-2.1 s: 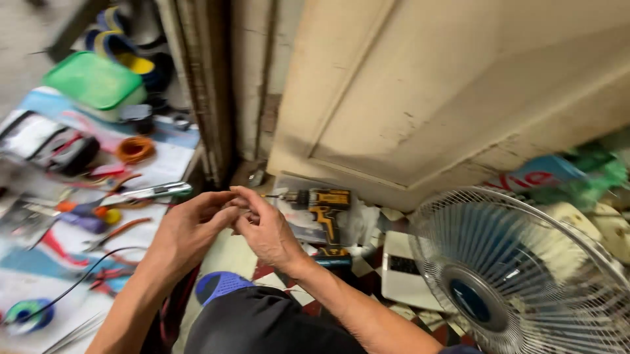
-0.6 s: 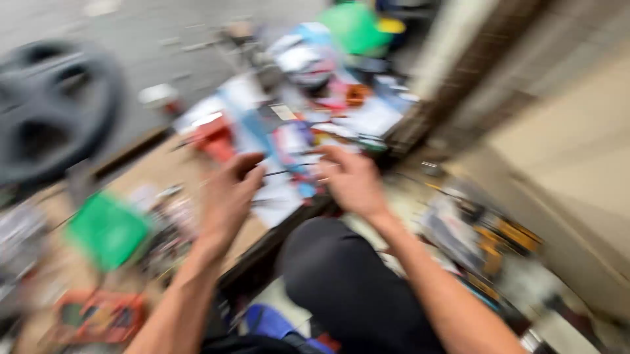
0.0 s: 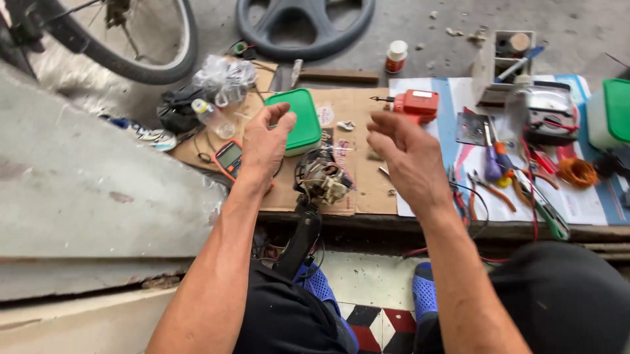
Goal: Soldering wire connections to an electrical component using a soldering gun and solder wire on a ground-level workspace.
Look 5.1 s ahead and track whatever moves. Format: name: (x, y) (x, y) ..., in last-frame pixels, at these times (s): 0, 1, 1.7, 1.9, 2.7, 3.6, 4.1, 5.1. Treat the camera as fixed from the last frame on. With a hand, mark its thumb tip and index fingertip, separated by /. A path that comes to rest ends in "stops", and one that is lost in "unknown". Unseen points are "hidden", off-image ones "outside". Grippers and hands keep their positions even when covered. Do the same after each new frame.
left hand: (294, 116)/(289, 104) (309, 184)/(307, 173) (311, 183)/(312, 180) (309, 182)/(309, 180) (315, 182)/(315, 182) (315, 179)/(318, 178) (317, 179)/(320, 178) (319, 173)/(319, 171)
right hand: (366, 137)/(371, 116) (368, 184)/(364, 178) (347, 188)/(344, 179) (323, 185)/(317, 170) (325, 179)/(325, 182) (324, 181)/(324, 179) (331, 183)/(329, 184) (354, 189)/(354, 186)

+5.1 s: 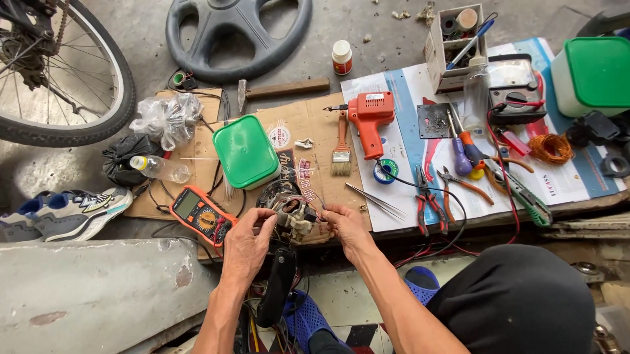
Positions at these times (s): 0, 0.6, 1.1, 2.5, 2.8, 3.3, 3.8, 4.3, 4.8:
left hand: (274, 217)/(274, 213) (282, 208)/(282, 205) (283, 207)/(282, 203) (278, 206)/(279, 200) (277, 206)/(279, 199) (250, 206)/(250, 199) (267, 209)/(267, 202) (279, 207)/(279, 202) (278, 208)/(278, 203)
right hand: (322, 214)/(322, 208) (313, 199)/(310, 193) (295, 201)/(288, 195) (287, 203)/(280, 196) (289, 203)/(282, 196) (300, 194)/(298, 188) (290, 197)/(287, 192) (286, 203)/(281, 201) (286, 204)/(280, 199)

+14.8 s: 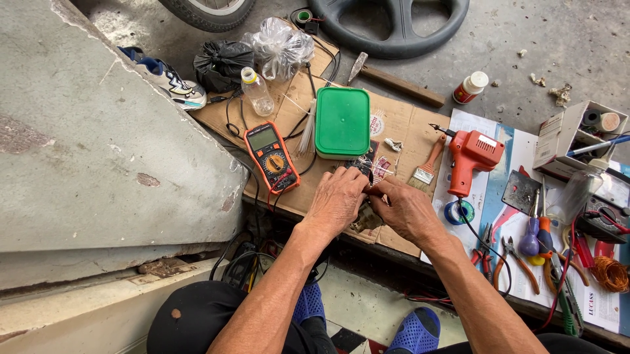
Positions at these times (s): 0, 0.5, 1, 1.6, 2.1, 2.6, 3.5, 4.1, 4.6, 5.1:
orange soldering gun: (474, 155) (474, 155) (474, 155) (474, 155) (474, 155) (474, 155) (474, 155) (474, 155) (469, 155) (515, 150)
fan motor with wires: (365, 210) (363, 209) (362, 209) (356, 199) (363, 204) (355, 200) stops
left hand: (362, 195)/(363, 193) (360, 199)/(360, 190) (363, 196)/(363, 192) (361, 195)/(363, 192) (356, 194)/(362, 176) (358, 179)/(366, 137) (347, 143)/(347, 137) (381, 147)/(357, 93) (356, 112)/(337, 72) (377, 123)/(369, 79)
right hand: (370, 199)/(371, 197) (368, 198)/(373, 198) (372, 198)/(374, 196) (373, 198)/(374, 197) outside outside outside (476, 177)/(481, 175) (461, 153)/(471, 164) (484, 162)/(482, 172)

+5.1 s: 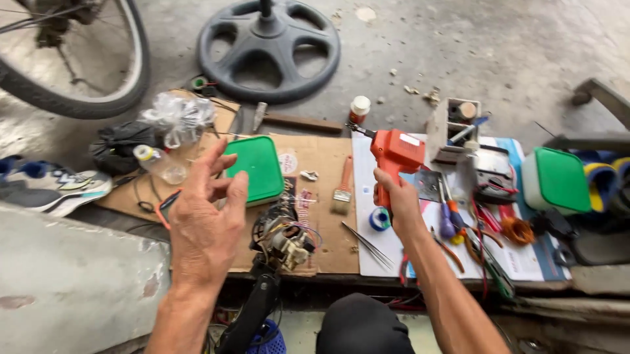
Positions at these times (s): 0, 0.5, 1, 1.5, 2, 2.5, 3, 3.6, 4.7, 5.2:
orange soldering gun: (396, 157) (511, 147) (487, 125) (484, 129) (478, 122) (477, 123) (504, 124) (387, 232) (357, 258) (359, 261)
left hand: (241, 178)/(225, 143) (241, 193)/(226, 158) (241, 194)/(223, 163) (247, 197)/(230, 165) (246, 203)/(230, 169) (248, 211)/(234, 177) (234, 210)/(227, 179) (249, 233)/(241, 203) (273, 237)/(271, 225) (278, 236)/(275, 232)
right hand: (377, 174)/(380, 182) (475, 158)/(480, 167) (462, 140)/(465, 143) (461, 146)/(463, 149) (459, 144)/(464, 150) (459, 143)/(463, 151) (476, 141)/(483, 144) (356, 247)/(368, 242) (333, 271)/(335, 260) (335, 273)/(335, 271)

